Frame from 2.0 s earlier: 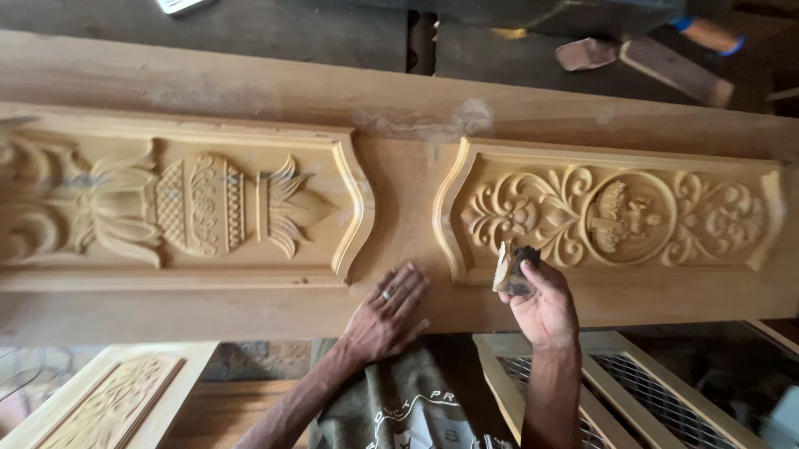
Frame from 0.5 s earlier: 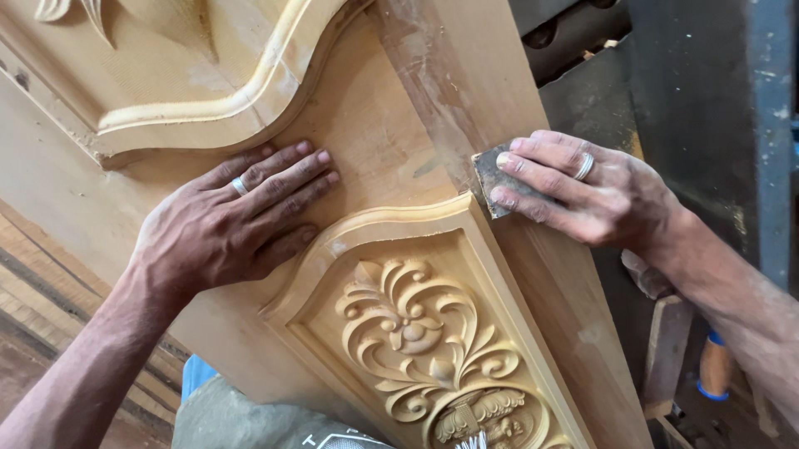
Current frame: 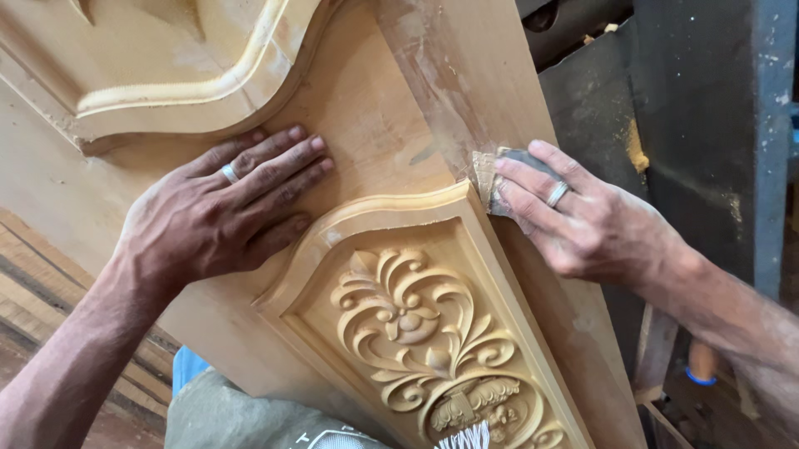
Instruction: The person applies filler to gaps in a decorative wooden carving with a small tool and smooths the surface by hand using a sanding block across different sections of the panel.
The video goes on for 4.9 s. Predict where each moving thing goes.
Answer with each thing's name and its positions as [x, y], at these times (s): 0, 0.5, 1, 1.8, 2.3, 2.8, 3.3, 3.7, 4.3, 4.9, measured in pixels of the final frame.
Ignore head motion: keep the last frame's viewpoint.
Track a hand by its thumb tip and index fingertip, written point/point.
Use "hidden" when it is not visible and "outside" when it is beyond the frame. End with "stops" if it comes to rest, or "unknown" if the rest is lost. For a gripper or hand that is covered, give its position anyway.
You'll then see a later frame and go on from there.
small metal putty scraper with filler on its edge: [502, 182] [509, 150] [513, 188] [511, 164] [527, 228] [536, 295] [395, 305] [362, 261] [303, 146] [136, 53]
left hand: [308, 219]/[325, 156] [311, 219]/[327, 153] [306, 222]/[324, 155] [307, 224]/[327, 155] [306, 230]/[327, 159] [309, 207]/[324, 148] [313, 199]/[331, 145] [318, 221]/[356, 165] [234, 247]/[288, 216] outside
right hand: [532, 213]/[514, 195] [538, 167]/[496, 144] [525, 200]/[498, 182] [538, 187]/[502, 168] [553, 240]/[514, 227] [533, 301]/[528, 281] [402, 311]/[398, 294] [367, 272]/[374, 253] [322, 156]/[316, 131] [139, 62]/[158, 36]

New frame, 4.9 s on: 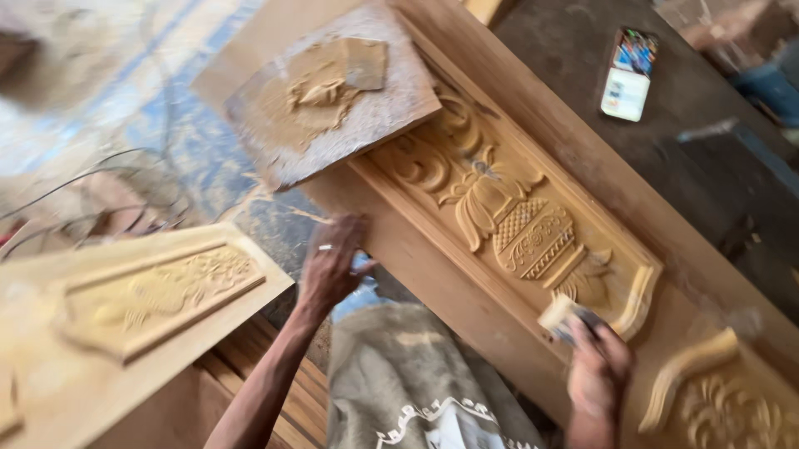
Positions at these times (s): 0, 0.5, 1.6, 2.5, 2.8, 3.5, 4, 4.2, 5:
small metal putty scraper with filler on its edge: [568, 321] [465, 185] [518, 273] [474, 244] [467, 242] [404, 205] [405, 202] stops
left hand: [377, 266]/[359, 225] [226, 167]/[212, 153] [470, 213]/[467, 167] [463, 262]/[466, 271] [452, 255]/[458, 261] [394, 220]/[385, 235] [394, 217]/[391, 230] stops
right hand: [575, 325]/[575, 311] [475, 188]/[467, 177] [536, 276]/[530, 265] [485, 249]/[501, 230] [487, 250]/[491, 239] [502, 199]/[498, 178] [509, 193]/[501, 178] [510, 182]/[504, 170] [493, 189]/[500, 147]

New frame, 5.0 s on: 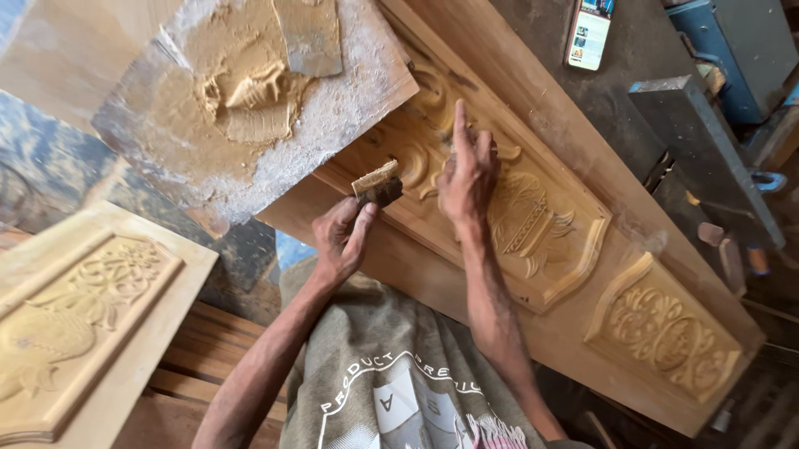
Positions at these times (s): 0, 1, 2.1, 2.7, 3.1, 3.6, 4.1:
small metal putty scraper with filler on its edge: [378, 186] [445, 200] [413, 201] [417, 206] [422, 209] [419, 205] [419, 190]
left hand: [371, 206]/[359, 222] [431, 219]/[422, 226] [407, 215]/[406, 218] [410, 220]/[411, 216] [413, 222]/[414, 214] [410, 220]/[411, 215] [413, 205]/[408, 206]
right hand: [460, 156]/[469, 113] [452, 221]/[460, 197] [482, 109]/[470, 110] [488, 110]/[468, 113] [500, 126]/[485, 131] [474, 106]/[456, 105] [498, 99]/[488, 109]

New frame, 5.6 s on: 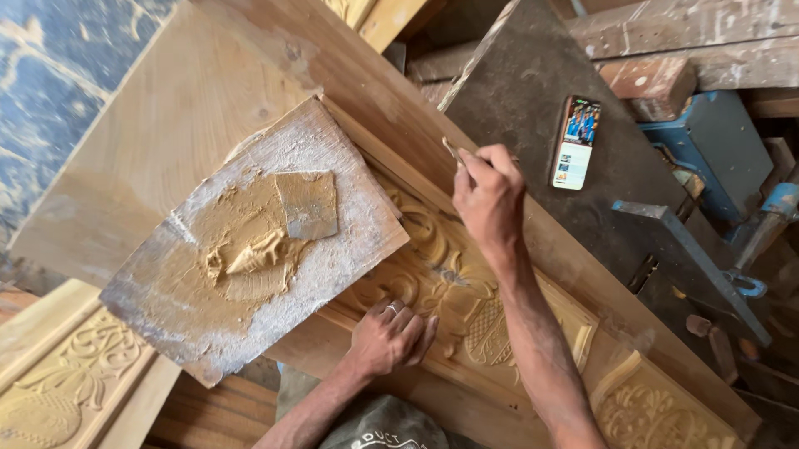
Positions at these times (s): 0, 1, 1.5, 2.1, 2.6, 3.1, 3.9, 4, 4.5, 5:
small metal putty scraper with filler on its edge: [453, 152] [427, 147] [488, 203] [465, 298] [449, 274] [442, 313] [226, 276] [201, 239] [275, 115] [300, 130]
left hand: [431, 318]/[413, 333] [429, 328]/[415, 337] [432, 330]/[415, 329] [431, 307]/[420, 305] [292, 348]/[280, 340] [194, 360]/[144, 269] [110, 275]/[161, 206] [120, 255]/[168, 192] [98, 35]/outside outside
right hand: [464, 167]/[465, 153] [442, 129]/[430, 140] [489, 211]/[486, 201] [471, 304]/[467, 295] [461, 272]/[456, 261] [453, 322]/[452, 311] [230, 293]/[237, 280] [203, 257]/[218, 243] [258, 131]/[283, 118] [269, 150]/[298, 135]

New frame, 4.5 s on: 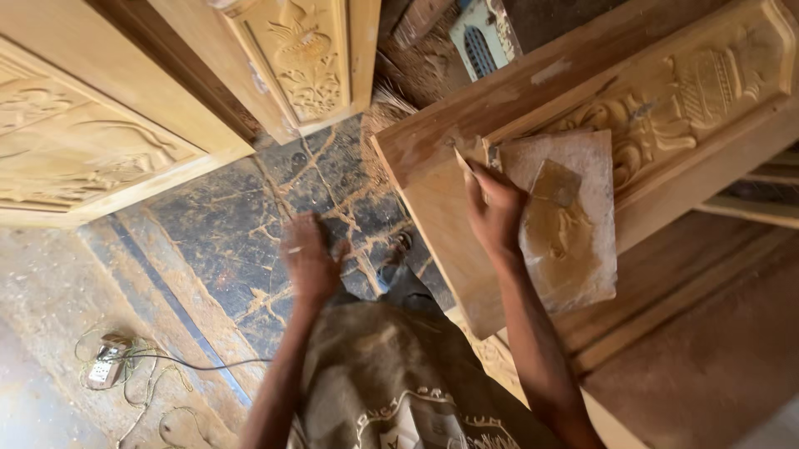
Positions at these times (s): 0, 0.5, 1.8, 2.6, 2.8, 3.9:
small metal putty scraper with filler on its edge: [467, 165] [466, 154] [460, 174] [401, 163] [406, 180] [499, 293]
left hand: [352, 242]/[307, 208] [271, 247]/[226, 219] [153, 219]/[195, 224] [179, 198]/[219, 206] [209, 167]/[239, 177] [428, 106]/[423, 78]
right hand: [473, 181]/[471, 161] [470, 181]/[471, 157] [460, 172]/[480, 178] [405, 171]/[409, 171] [401, 184]/[403, 187] [500, 295]/[493, 289]

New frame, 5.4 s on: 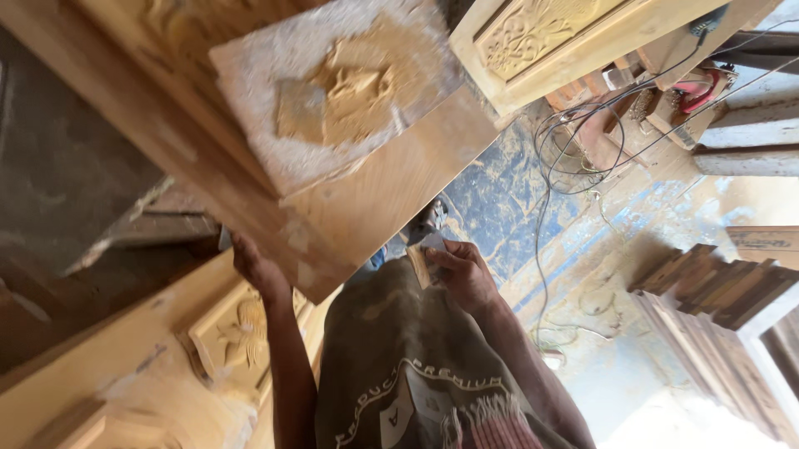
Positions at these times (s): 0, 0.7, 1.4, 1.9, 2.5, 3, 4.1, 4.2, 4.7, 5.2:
small metal putty scraper with filler on its edge: [427, 259] [546, 193] [573, 125] outside outside outside outside outside outside outside
left hand: [236, 230]/[236, 212] [468, 188]/[456, 150] [472, 161]/[451, 123] [494, 54]/[445, 38] outside outside outside outside outside outside
right hand: [433, 252]/[427, 260] [566, 179]/[551, 170] [586, 98]/[570, 91] outside outside outside outside outside outside outside

